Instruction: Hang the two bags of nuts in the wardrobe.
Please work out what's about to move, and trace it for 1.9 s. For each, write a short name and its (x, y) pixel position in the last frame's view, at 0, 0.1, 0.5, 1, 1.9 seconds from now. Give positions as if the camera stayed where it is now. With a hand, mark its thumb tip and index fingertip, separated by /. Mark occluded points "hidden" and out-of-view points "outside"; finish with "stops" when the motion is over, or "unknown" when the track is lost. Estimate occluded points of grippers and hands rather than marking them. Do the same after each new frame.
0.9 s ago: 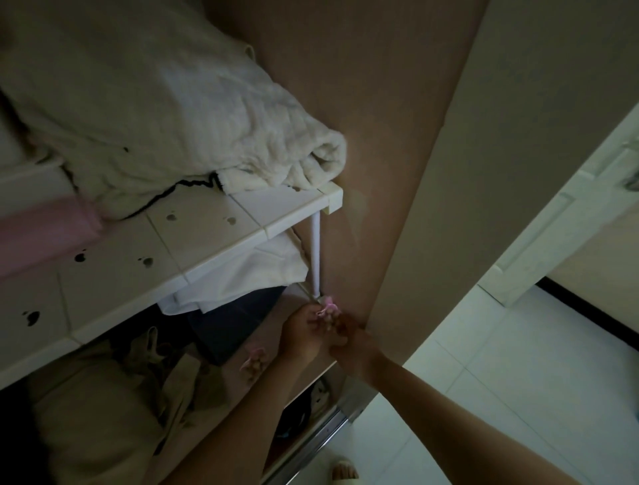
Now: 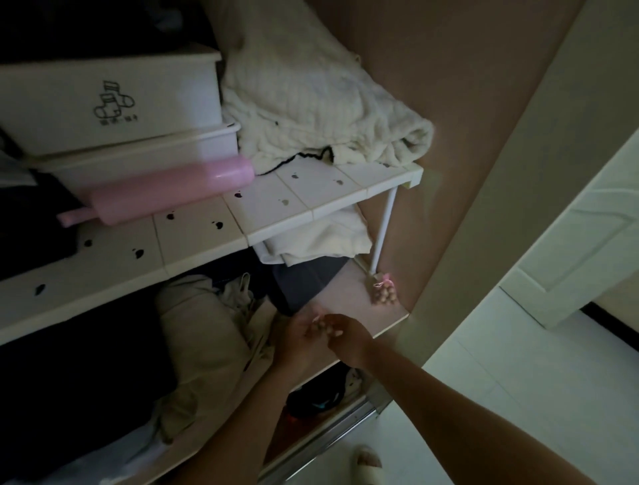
small bag of nuts with pink ribbon: (321, 327) (321, 325) (355, 279) outside outside
right hand: (331, 338)/(321, 320) (333, 336)/(320, 322) (359, 297)/(359, 268) (610, 88)/outside outside

